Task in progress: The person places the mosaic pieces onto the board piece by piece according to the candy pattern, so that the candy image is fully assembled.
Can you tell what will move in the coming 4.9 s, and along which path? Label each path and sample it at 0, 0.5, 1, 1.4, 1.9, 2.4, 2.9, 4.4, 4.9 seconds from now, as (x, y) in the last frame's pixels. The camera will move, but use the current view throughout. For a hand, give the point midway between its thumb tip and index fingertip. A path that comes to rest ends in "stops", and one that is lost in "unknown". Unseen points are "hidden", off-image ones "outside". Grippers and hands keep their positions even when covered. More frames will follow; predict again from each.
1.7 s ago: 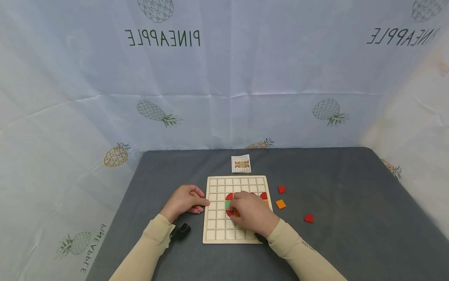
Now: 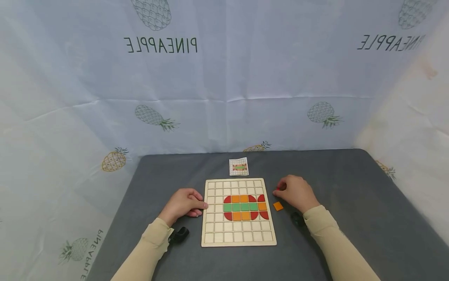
red quarter-circle tile: (276, 192) (278, 190) (233, 190) (218, 196) stops
orange square tile: (278, 206) (278, 206) (278, 206) (278, 206) (278, 206) (278, 206) hidden (276, 204) (253, 197)
right hand: (277, 194) (278, 194) (231, 194) (215, 201) (216, 202) (217, 203) (246, 202) (279, 210) (255, 203)

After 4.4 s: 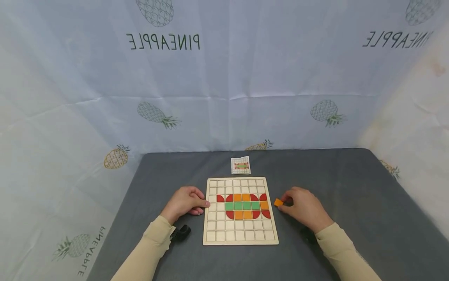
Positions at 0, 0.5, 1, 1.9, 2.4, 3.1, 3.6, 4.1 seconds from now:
orange square tile: (279, 203) (255, 196) (224, 203) (220, 206) stops
right hand: (281, 209) (257, 201) (227, 207) (223, 210) (247, 209) (309, 221) (315, 228) (305, 224)

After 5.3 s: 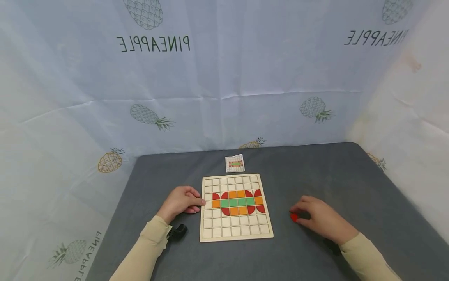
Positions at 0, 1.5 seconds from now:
red quarter-circle tile: (295, 217) (215, 211)
right hand: (295, 223) (214, 215)

